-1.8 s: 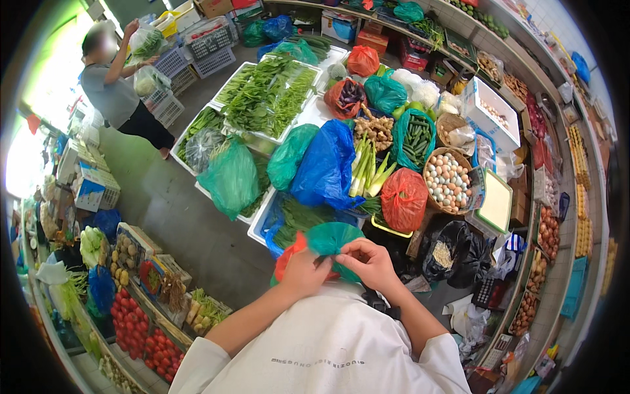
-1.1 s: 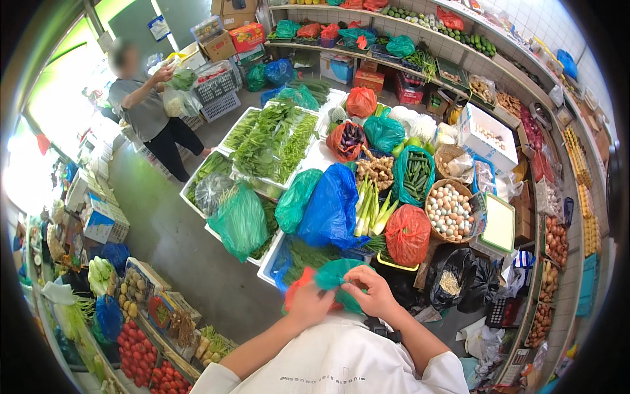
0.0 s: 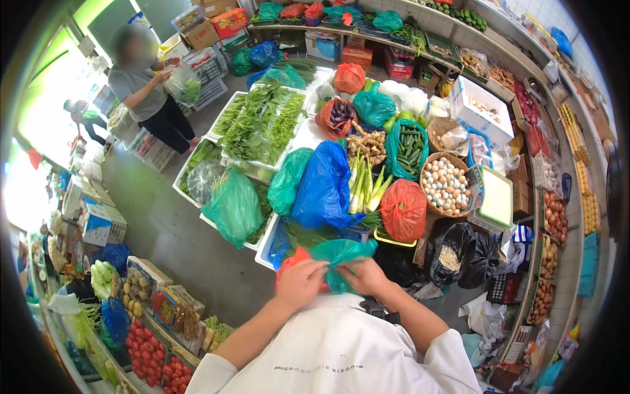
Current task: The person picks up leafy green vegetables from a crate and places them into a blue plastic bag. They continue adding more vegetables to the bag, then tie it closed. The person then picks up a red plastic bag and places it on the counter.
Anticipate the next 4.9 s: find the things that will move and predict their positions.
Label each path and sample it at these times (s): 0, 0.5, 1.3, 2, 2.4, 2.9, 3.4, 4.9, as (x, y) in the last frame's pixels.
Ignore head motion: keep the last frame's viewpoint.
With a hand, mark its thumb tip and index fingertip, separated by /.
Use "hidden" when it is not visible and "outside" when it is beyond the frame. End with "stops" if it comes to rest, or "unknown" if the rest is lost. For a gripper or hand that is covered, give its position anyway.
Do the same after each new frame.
teal plastic bag: (343, 258) (329, 254) (337, 272) (340, 268) (350, 280) (313, 267) (320, 277) (281, 286)
red plastic bag: (293, 266) (291, 292) (280, 306) (271, 295) (305, 303) (322, 289) (273, 270) (274, 343)
bunch of long green beans: hidden hidden hidden hidden (354, 279) hidden hidden (434, 98)
left hand: (321, 269)/(323, 263) (290, 265)/(288, 261) (277, 278)/(270, 281) (261, 263)/(270, 262) (318, 288)/(325, 260) (340, 325)/(352, 287) (274, 281)/(265, 254) (258, 325)/(253, 322)
right hand: (344, 271)/(339, 264) (385, 235)/(376, 234) (390, 252)/(391, 257) (413, 263)/(417, 268) (407, 289)/(402, 277) (307, 268)/(303, 262) (320, 280)/(314, 271) (434, 84)/(431, 74)

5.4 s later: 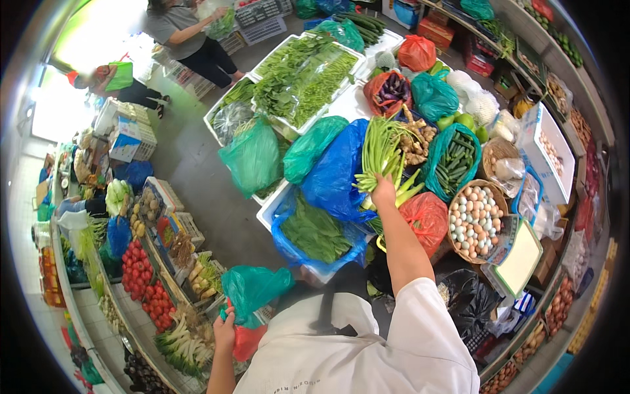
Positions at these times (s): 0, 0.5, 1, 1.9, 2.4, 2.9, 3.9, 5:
teal plastic bag: (254, 287) (240, 268) (240, 225) (306, 299) (283, 278) (281, 262) (275, 276) (268, 270)
red plastic bag: (246, 341) (226, 302) (206, 249) (233, 239) (275, 178) (275, 184) stops
bunch of long green beans: (381, 156) (299, 161) stops
left hand: (232, 313)/(234, 308) (210, 275)/(214, 266) (193, 211)/(208, 216) (236, 237)/(232, 231) (273, 188)/(274, 176) (266, 219)/(266, 212) (226, 266)/(226, 268) (215, 266)/(214, 266)
right hand: (375, 183)/(376, 171) (332, 173)/(347, 156) (275, 244)/(280, 244) (318, 321)/(321, 321) (289, 299)/(291, 302) (282, 276)/(278, 278) (353, 246)/(354, 251) (371, 236)/(366, 231)

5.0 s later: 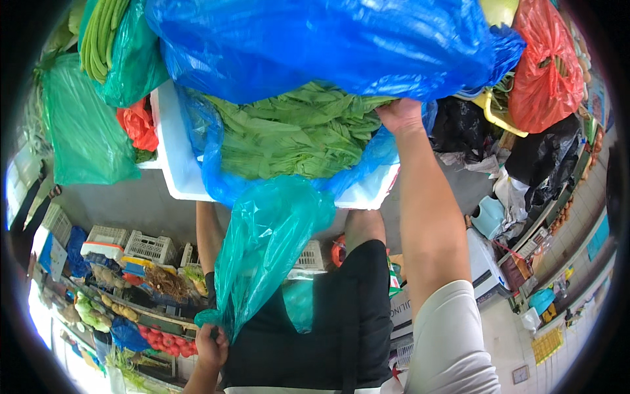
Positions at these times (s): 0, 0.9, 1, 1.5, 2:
teal plastic bag: (268, 241) (264, 229) (266, 225) (259, 226) (227, 225)
head of leafy green lettuce: (356, 110) (328, 147) (321, 148) (314, 142) (276, 128)
left hand: (211, 324)/(211, 326) (213, 317)/(215, 319) (213, 316)/(215, 319) (206, 315)/(209, 319) (176, 325)/(183, 333)
right hand: (407, 76)/(386, 68) (346, 146)/(369, 128) (335, 163)/(359, 145) (319, 142)/(333, 141) (261, 138)/(326, 144)

